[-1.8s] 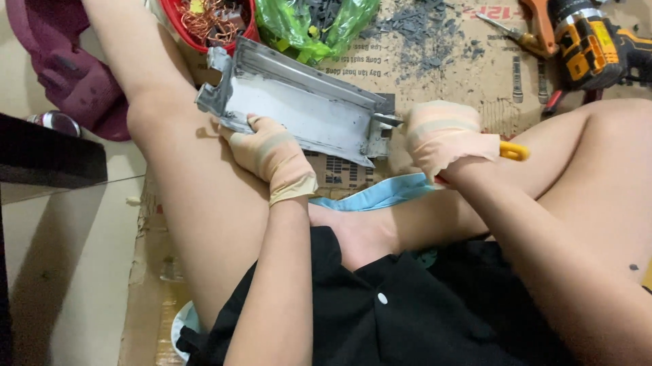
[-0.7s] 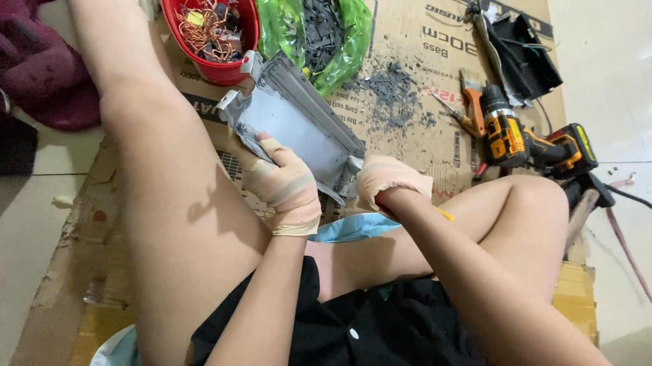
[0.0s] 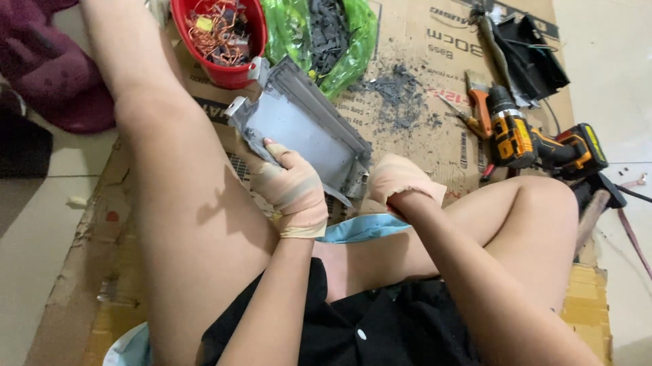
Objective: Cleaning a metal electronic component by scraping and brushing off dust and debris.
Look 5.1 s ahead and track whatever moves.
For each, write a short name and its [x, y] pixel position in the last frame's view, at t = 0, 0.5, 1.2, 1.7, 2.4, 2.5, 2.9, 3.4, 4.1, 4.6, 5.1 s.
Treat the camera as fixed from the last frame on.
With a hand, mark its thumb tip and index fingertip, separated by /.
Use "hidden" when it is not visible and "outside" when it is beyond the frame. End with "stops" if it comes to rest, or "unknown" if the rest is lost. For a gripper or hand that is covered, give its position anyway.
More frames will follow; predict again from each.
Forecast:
gray metal casing: [301, 132] [297, 135] [304, 138] [301, 134] [300, 129] [304, 132] [302, 134] [285, 136] [273, 126] [289, 143] [284, 149]
yellow-handled scraper: hidden hidden hidden hidden hidden hidden hidden [453, 247] [414, 259] [435, 207] [446, 218]
left hand: [263, 141]/[236, 131] [260, 142]/[231, 132] [265, 143]/[235, 136] [265, 146]/[235, 138] [264, 149]/[234, 142] [266, 150]/[236, 143] [265, 155]/[236, 147] [246, 144]/[223, 143] [219, 124]/[195, 122] [293, 184]/[292, 196] [251, 121]/[243, 106]
right hand: [367, 200]/[374, 206] [365, 217]/[374, 217] [360, 230]/[370, 224] [356, 228]/[368, 217] [363, 242]/[376, 225] [369, 238]/[382, 221] [372, 240]/[386, 219] [366, 228]/[379, 224] [362, 253]/[365, 232] [372, 192]/[376, 196] [371, 179]/[373, 186]

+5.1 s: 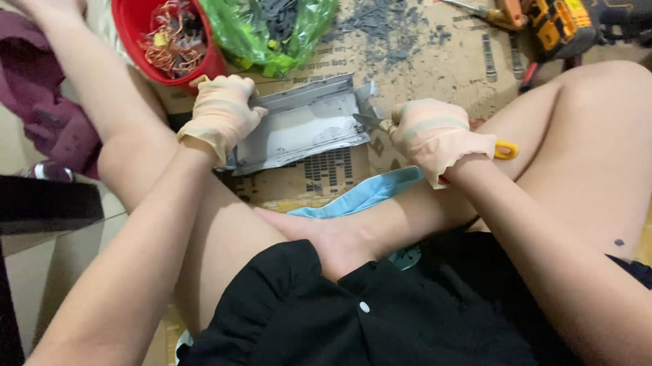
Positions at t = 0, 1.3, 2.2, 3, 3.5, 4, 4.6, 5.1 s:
gray metal casing: [301, 124] [294, 111] [302, 110] [299, 112] [297, 107] [299, 111] [298, 113] [294, 109]
yellow-handled scraper: [501, 149] [475, 111] [447, 148] [439, 133] [426, 157] [426, 163] [343, 90] [446, 112]
left hand: [257, 110]/[248, 97] [254, 135]/[243, 128] [254, 135]/[243, 126] [252, 137]/[242, 124] [250, 135]/[240, 120] [250, 134]/[241, 118] [245, 132]/[237, 114] [243, 133]/[237, 113]
right hand: [388, 129]/[398, 135] [366, 89]/[384, 103] [358, 90]/[372, 103] [337, 99]/[355, 113] [342, 101]/[359, 115] [343, 101]/[360, 115] [349, 96]/[368, 111] [331, 104]/[350, 111]

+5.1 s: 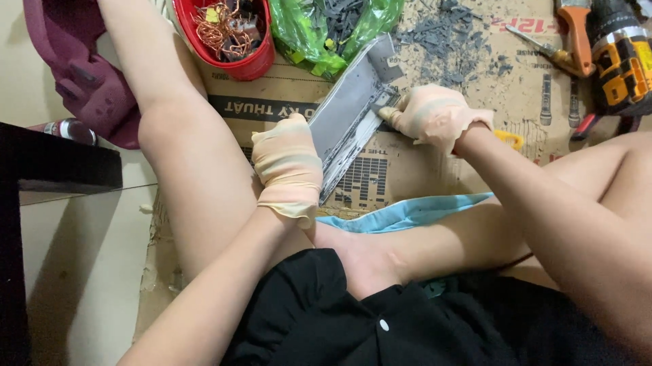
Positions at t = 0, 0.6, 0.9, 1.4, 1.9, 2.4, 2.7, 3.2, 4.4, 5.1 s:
gray metal casing: [348, 114] [356, 113] [365, 108] [373, 115] [378, 119] [376, 117] [374, 114] [381, 118] [376, 113] [376, 109]
yellow-handled scraper: [504, 138] [499, 155] [507, 162] [486, 189] [494, 183] [477, 200] [474, 199] [412, 110] [473, 206] [464, 220]
left hand: [293, 131]/[291, 111] [297, 134]/[296, 111] [306, 142]/[305, 119] [316, 149]/[320, 125] [318, 152]/[322, 130] [321, 148]/[323, 135] [320, 147]/[320, 127] [323, 151]/[324, 127] [323, 146]/[324, 129] [322, 143]/[321, 128]
right hand: [383, 112]/[398, 121] [398, 124]/[411, 131] [410, 127]/[423, 132] [402, 139]/[421, 150] [402, 128]/[423, 141] [390, 137]/[414, 151] [386, 137]/[411, 153] [389, 123]/[416, 139] [374, 143]/[400, 161] [381, 161]/[387, 168]

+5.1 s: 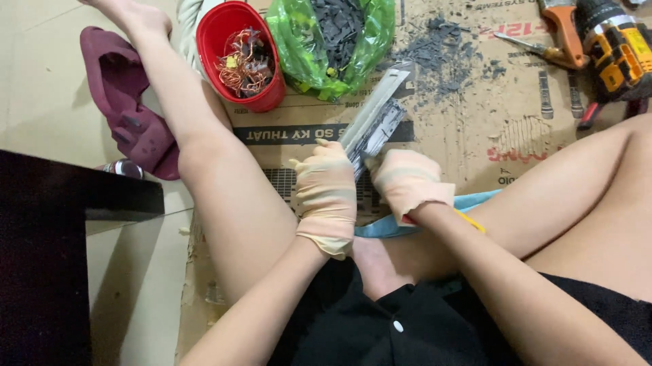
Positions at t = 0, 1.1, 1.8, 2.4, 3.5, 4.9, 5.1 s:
yellow-handled scraper: [469, 220] [392, 131] [393, 131] [379, 143] [481, 192] [479, 191] [474, 192]
right hand: [381, 169]/[389, 176] [375, 148]/[393, 164] [382, 140]/[407, 162] [388, 150]/[399, 155] [378, 158]/[395, 163] [378, 157]/[403, 169] [370, 163]/[387, 171]

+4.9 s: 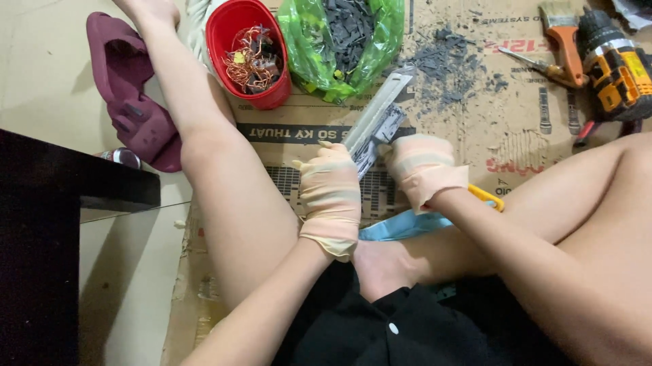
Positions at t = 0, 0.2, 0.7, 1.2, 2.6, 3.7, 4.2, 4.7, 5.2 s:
yellow-handled scraper: [483, 195] [478, 197] [476, 208] [479, 206] [497, 178] [405, 114] [487, 192] [479, 201] [485, 192]
right hand: [384, 158]/[408, 171] [377, 163]/[392, 172] [368, 166]/[394, 172] [375, 157]/[398, 171] [407, 155]/[414, 149] [412, 131]/[422, 135] [384, 145]/[401, 160] [381, 164]/[399, 170] [387, 164]/[398, 165]

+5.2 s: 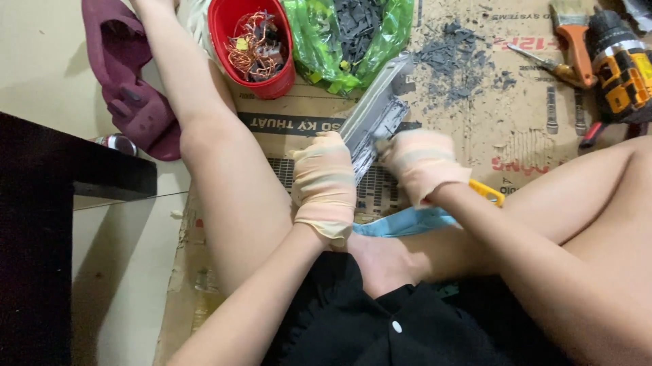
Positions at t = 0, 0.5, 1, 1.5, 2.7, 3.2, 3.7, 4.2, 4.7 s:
gray metal casing: [371, 120] [369, 120] [376, 121] [379, 119] [379, 120] [377, 131] stops
yellow-handled scraper: [484, 191] [490, 180] [477, 189] [486, 203] [463, 221] [452, 247] [461, 239] [448, 255] [453, 251]
left hand: [323, 149]/[319, 132] [327, 149]/[324, 133] [332, 162]/[330, 140] [329, 158]/[327, 133] [331, 161]/[328, 144] [335, 182]/[343, 153] [346, 183]/[361, 142] [351, 185]/[360, 139] [352, 184]/[358, 139]
right hand: [387, 160]/[398, 161] [393, 156]/[401, 158] [401, 168]/[402, 163] [376, 149]/[409, 172] [374, 197]/[378, 200] [372, 210]/[374, 213] [374, 201]/[372, 212] [363, 209]/[370, 217] [374, 211]/[382, 218]

